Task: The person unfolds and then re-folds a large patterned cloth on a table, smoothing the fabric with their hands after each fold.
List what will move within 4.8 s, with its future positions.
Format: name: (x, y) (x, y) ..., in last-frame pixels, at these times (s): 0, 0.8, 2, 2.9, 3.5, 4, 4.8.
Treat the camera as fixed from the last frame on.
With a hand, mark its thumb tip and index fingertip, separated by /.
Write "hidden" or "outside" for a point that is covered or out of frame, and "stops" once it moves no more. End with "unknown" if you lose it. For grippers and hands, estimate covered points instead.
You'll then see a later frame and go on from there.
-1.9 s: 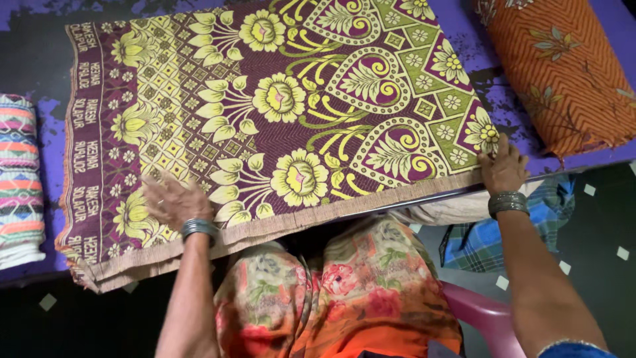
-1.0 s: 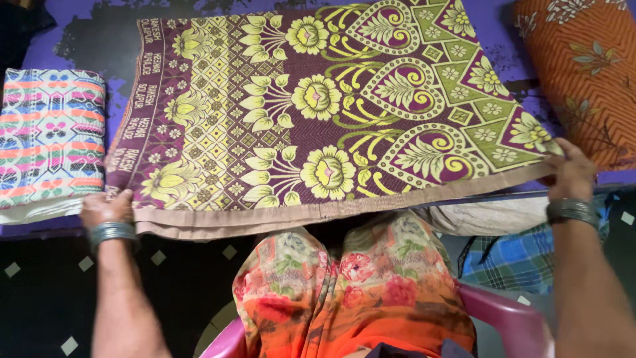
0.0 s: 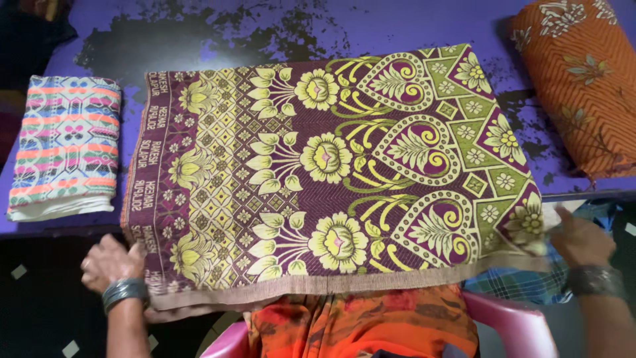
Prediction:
left hand: (142, 242)/(119, 245) (273, 166)/(252, 146) (279, 162)/(259, 140) (283, 151)/(261, 127) (270, 109)/(255, 93) (295, 86)/(285, 65) (172, 64)/(148, 53)
right hand: (548, 225)/(552, 202) (458, 135)/(468, 131) (460, 83)/(471, 69) (397, 92)/(406, 73) (398, 94)/(406, 77) (398, 93)/(407, 76) (396, 87)/(405, 71)

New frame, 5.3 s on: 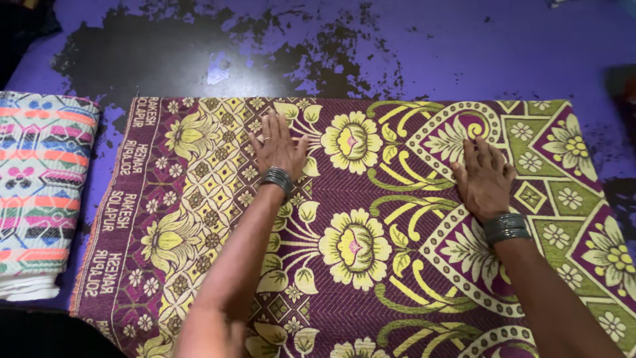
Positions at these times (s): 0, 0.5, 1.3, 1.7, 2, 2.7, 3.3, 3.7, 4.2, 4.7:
left hand: (304, 133)/(276, 109) (305, 134)/(281, 111) (304, 132)/(280, 108) (306, 132)/(282, 108) (304, 135)/(280, 111) (224, 226)/(197, 206) (129, 294)/(90, 299) (148, 295)/(139, 290) (145, 346)/(150, 330) outside/(130, 356)
right hand: (455, 164)/(468, 140) (365, 153)/(374, 125) (490, 106)/(507, 84) (563, 110)/(586, 96) (570, 145)/(591, 127) (615, 268)/outside (615, 324)/outside (617, 321)/outside (580, 353)/(574, 345) outside/(593, 355)

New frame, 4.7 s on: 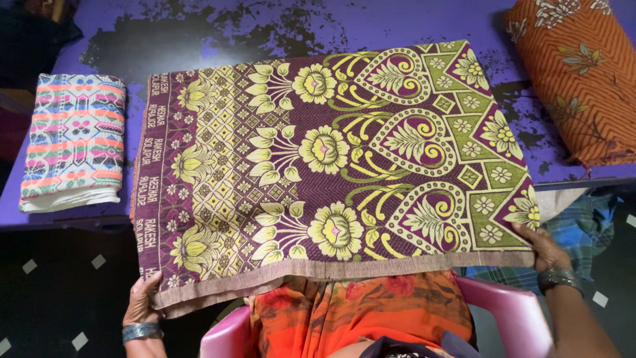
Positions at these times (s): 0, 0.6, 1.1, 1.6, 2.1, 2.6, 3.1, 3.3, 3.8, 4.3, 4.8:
maroon and yellow floral patterned cloth: (323, 163) (326, 163) (317, 126) (312, 95) (306, 99) (325, 136) (324, 135) (324, 138) (330, 145) (332, 128) (333, 134)
left hand: (159, 272)/(161, 264) (107, 274)/(111, 260) (63, 122)/(61, 109) (187, 93)/(153, 68) (137, 154)/(112, 162) (148, 169)/(130, 174) (265, 148)/(250, 131) (265, 148)/(248, 132) (262, 138)/(243, 125) stops
right hand: (512, 223)/(511, 215) (593, 201)/(597, 186) (596, 61)/(592, 50) (453, 72)/(466, 56) (492, 95)/(511, 81) (523, 142)/(540, 128) (508, 75)/(524, 66) (509, 68)/(518, 64) (517, 68)/(525, 65) (395, 89)/(395, 67) (389, 70)/(406, 76)

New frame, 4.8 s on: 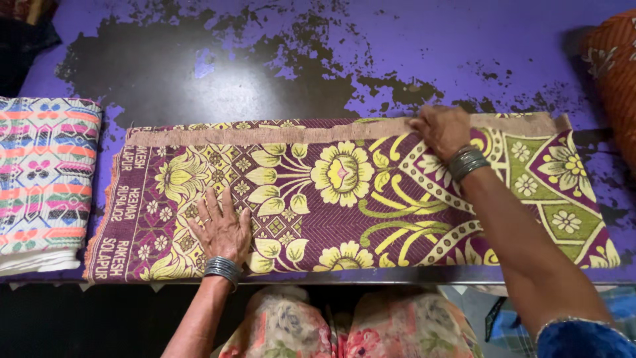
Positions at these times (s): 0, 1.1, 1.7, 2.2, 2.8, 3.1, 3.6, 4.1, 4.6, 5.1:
left hand: (246, 210)/(224, 187) (240, 205)/(218, 184) (276, 168)/(264, 127) (273, 129)/(274, 131) (210, 182)/(185, 164) (197, 171)/(179, 153) (199, 146)/(178, 127) (136, 173)/(115, 174) (127, 165)/(111, 163) (241, 150)/(220, 126)
right hand: (408, 123)/(428, 130) (342, 121)/(350, 121) (316, 258)/(311, 240) (317, 254)/(311, 233) (316, 242)/(311, 219) (330, 187)/(330, 163) stops

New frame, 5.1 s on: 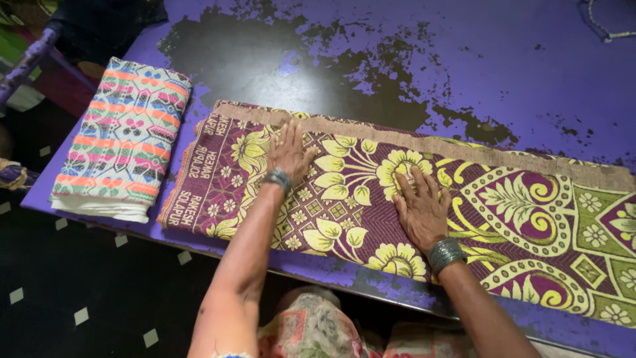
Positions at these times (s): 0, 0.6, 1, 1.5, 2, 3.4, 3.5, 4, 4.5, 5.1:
left hand: (313, 147)/(299, 122) (337, 152)/(329, 126) (373, 165)/(367, 136) (372, 220)/(362, 183) (369, 219)/(361, 183) stops
right hand: (395, 198)/(400, 175) (396, 198)/(400, 174) (395, 196)/(399, 173) (396, 194)/(401, 171) (406, 163)/(427, 142) (473, 178)/(489, 157) (475, 171)/(490, 151) (497, 172)/(518, 153) (528, 181)/(553, 163) (548, 182)/(570, 163)

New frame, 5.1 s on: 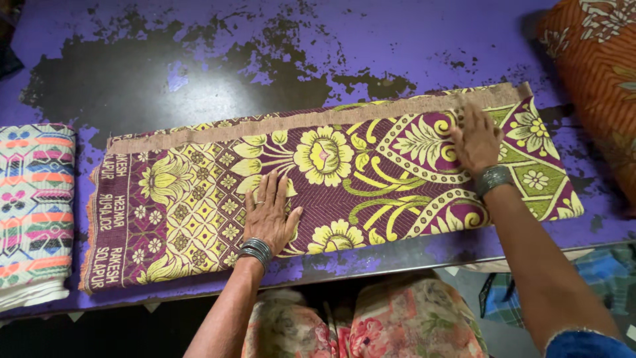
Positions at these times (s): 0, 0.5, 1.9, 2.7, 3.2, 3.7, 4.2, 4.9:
left hand: (300, 210)/(283, 176) (300, 209)/(282, 176) (296, 208)/(279, 177) (294, 207)/(278, 177) (292, 209)/(275, 178) (294, 209)/(277, 178) (332, 201)/(303, 179) (256, 221)/(222, 205)
right hand: (451, 125)/(464, 102) (462, 115)/(471, 100) (491, 186)/(505, 163) (445, 192)/(461, 166) (396, 198)/(408, 171) (470, 184)/(486, 160) (403, 189)/(412, 164) (403, 185)/(411, 161)

